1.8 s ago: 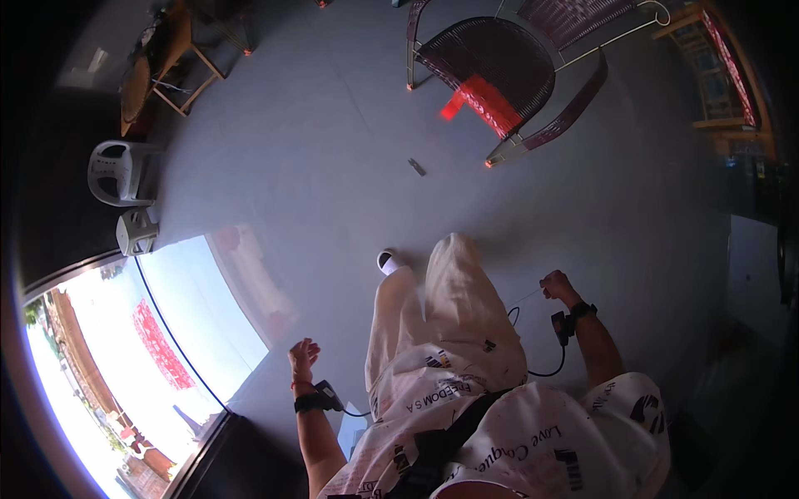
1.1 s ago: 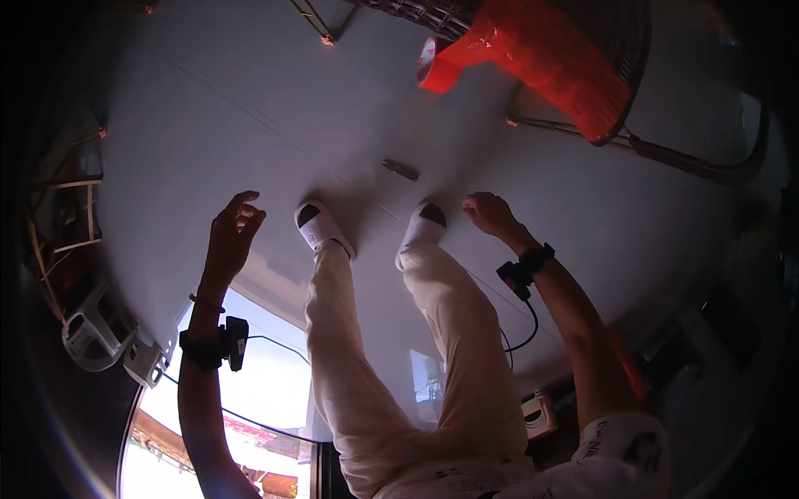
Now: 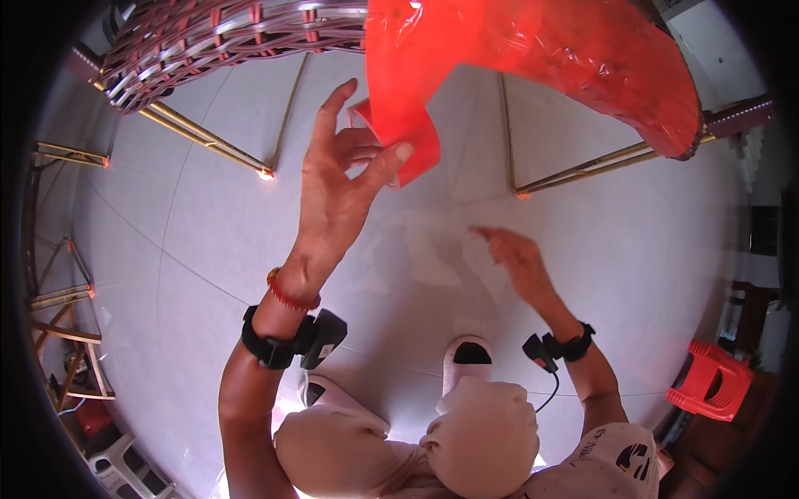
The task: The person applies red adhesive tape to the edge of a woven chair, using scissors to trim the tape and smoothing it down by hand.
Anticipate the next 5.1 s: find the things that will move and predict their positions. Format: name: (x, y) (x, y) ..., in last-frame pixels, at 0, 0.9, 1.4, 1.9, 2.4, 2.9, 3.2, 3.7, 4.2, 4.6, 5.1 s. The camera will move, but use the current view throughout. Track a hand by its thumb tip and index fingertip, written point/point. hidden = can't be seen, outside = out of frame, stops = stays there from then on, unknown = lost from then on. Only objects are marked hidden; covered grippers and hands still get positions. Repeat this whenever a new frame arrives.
roll of red tape: (397, 142) (396, 164) (403, 159) (403, 160) (399, 165) (340, 235) (362, 248) (402, 259) (399, 264) (401, 270) (401, 280)
small black snip scissors: (484, 233) (475, 145) (453, 140) (437, 138) (418, 139) (445, 239) (449, 298) stops
left hand: (411, 150)/(356, 88) (403, 129)/(404, 125) (402, 128)/(404, 115) (404, 124)/(406, 120) (400, 128)/(404, 123) (346, 205)/(348, 205) (347, 228)/(352, 228) (362, 247)/(369, 246) (377, 249)/(379, 249) (375, 257)/(384, 259) (375, 268)/(384, 268)
right hand: (489, 246)/(477, 233) (470, 150)/(464, 130) (445, 138)/(440, 122) (432, 135)/(427, 118) (418, 135)/(413, 119) (444, 245)/(441, 224) (458, 266)/(453, 245) (466, 84)/(454, 51) (462, 42)/(458, 34) (447, 22)/(456, 12) (482, 20)/(461, 16)

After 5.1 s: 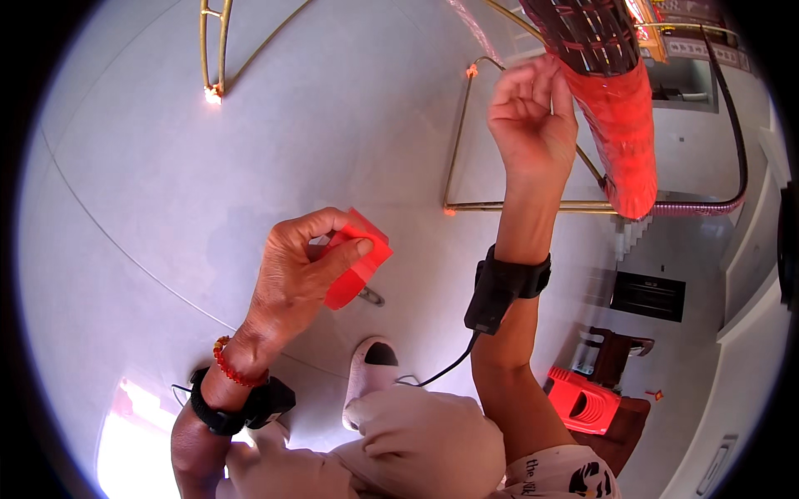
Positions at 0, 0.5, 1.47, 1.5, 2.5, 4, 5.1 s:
roll of red tape: (355, 262) (351, 277) (346, 252) (346, 249) (376, 257) (427, 233) (400, 247)
left hand: (366, 240)/(375, 242) (367, 258)/(367, 257) (349, 226)/(352, 219) (350, 224)/(353, 217) (389, 229)/(388, 183) (431, 268)/(413, 252) (430, 217)/(404, 233)
right hand: (568, 77)/(558, 64) (575, 88)/(580, 53) (565, 104)/(567, 68) (566, 105)/(568, 70) (402, 202)/(408, 202) (630, 171)/(642, 184) (685, 30)/(677, 23)

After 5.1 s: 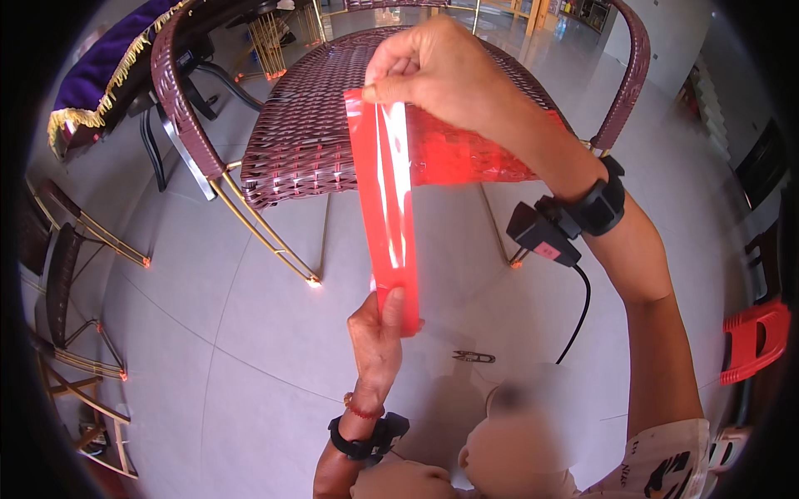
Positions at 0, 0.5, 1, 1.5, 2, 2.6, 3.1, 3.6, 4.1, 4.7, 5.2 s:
roll of red tape: (398, 308) (388, 307) (391, 297) (388, 291) (391, 284) (392, 280) (389, 278) (386, 268) (386, 260) (391, 251) (393, 246)
left hand: (395, 288)/(406, 301) (393, 293)/(396, 301) (396, 288)/(399, 295) (392, 281)/(396, 293) (394, 272)/(398, 285) (396, 269)/(398, 283) (393, 267)/(395, 278) (391, 258)/(393, 267) (390, 249)/(391, 259) (396, 242)/(365, 225) (395, 236)/(386, 214)
right hand: (370, 97)/(374, 89) (375, 91)/(375, 80) (385, 94)/(382, 83) (382, 104)/(386, 96) (385, 120)/(387, 106) (397, 147)/(380, 132) (334, 168)/(369, 113) (520, 153)/(537, 113) (363, 206)/(356, 142) (491, 295)/(484, 277) (480, 370)/(473, 359)

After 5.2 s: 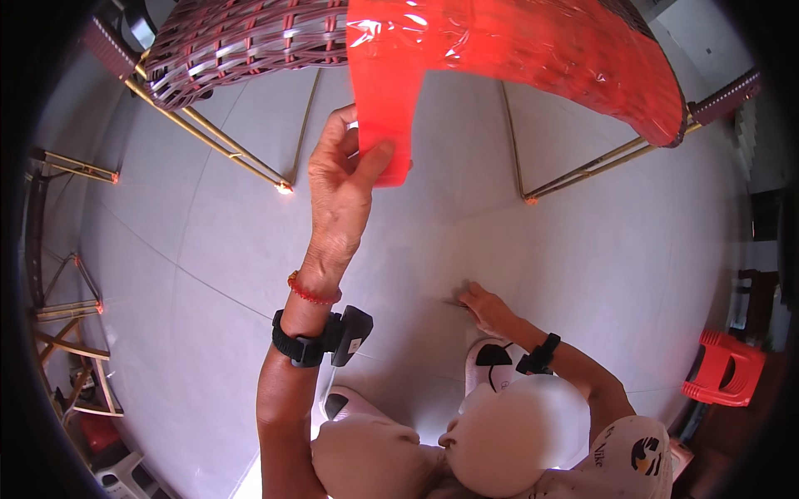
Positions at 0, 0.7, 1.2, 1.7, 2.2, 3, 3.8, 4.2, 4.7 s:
roll of red tape: (383, 155) (387, 164) (393, 165) (392, 167) (393, 166) (374, 199) (327, 265) (327, 271) (329, 281)
small black snip scissors: (462, 303) (451, 131) (427, 132) (424, 129) (426, 129) (421, 146) (453, 295) stops
left hand: (388, 141)/(379, 107) (384, 129)/(388, 121) (386, 128)/(391, 122) (388, 127)/(392, 124) (386, 128)/(391, 122) (366, 172)/(373, 172) (312, 248)/(315, 244) (312, 252)/(317, 248) (317, 263)/(320, 259)
right hand: (466, 311)/(461, 297) (461, 139)/(456, 137) (427, 134)/(430, 131) (426, 132)/(427, 130) (423, 130)/(430, 130) (417, 154)/(427, 157) (387, 103)/(393, 71) (399, 51)/(404, 43) (411, 38)/(406, 35)

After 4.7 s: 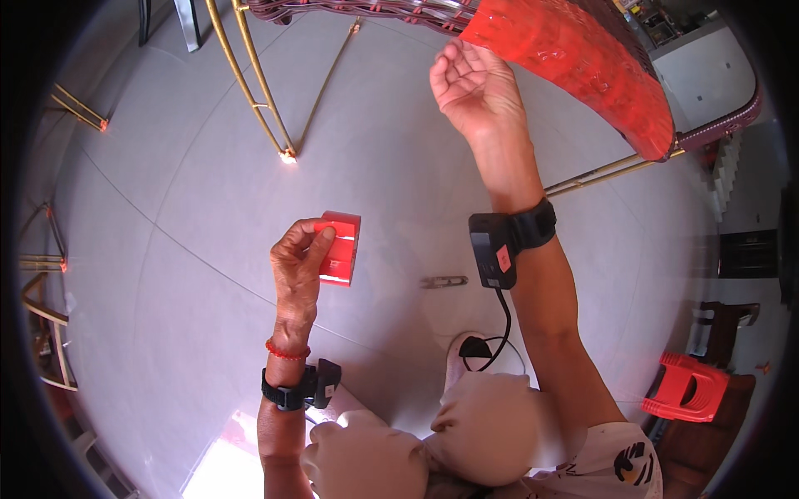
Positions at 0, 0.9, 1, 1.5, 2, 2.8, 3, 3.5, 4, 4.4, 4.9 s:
roll of red tape: (338, 248) (311, 244) (300, 245) (332, 218) (363, 217) (385, 175) (377, 196) (377, 184) (370, 202) (369, 216) (378, 220)
left hand: (329, 227)/(332, 224) (290, 214)/(306, 217) (270, 208)/(300, 216) (342, 215)/(340, 179) (377, 199)/(337, 141) (403, 207)/(385, 198) (388, 196)/(382, 201) (394, 170)/(388, 173) (384, 161)/(375, 207) (381, 170)/(372, 216) (396, 172)/(385, 214)
right hand: (471, 37)/(463, 34) (486, 65)/(442, 39) (432, 104)/(400, 102) (338, 192)/(344, 180) (384, 172)/(391, 176) (498, 11)/(505, 12) outside outside outside outside outside

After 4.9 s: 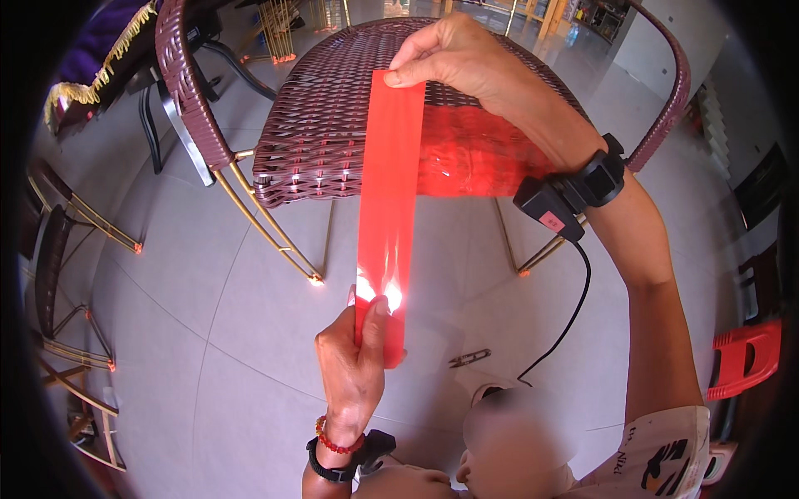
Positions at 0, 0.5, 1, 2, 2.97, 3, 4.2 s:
roll of red tape: (378, 333) (380, 332) (379, 322) (384, 307) (388, 233) (391, 231) (386, 238)
small black snip scissors: (469, 358) (469, 358) (469, 358) (469, 358) (469, 358) (469, 358) (433, 203)
left hand: (380, 301)/(385, 326) (379, 297)/(387, 332) (378, 290)/(386, 317) (382, 278)/(388, 310) (389, 197)/(371, 188) (391, 194)/(375, 186) (390, 207)/(391, 194)
right hand: (390, 88)/(390, 75) (387, 104)/(385, 91) (382, 113)/(384, 102) (413, 143)/(403, 115) (488, 343)/(478, 326) (490, 346)/(479, 328) (446, 207)/(442, 198)

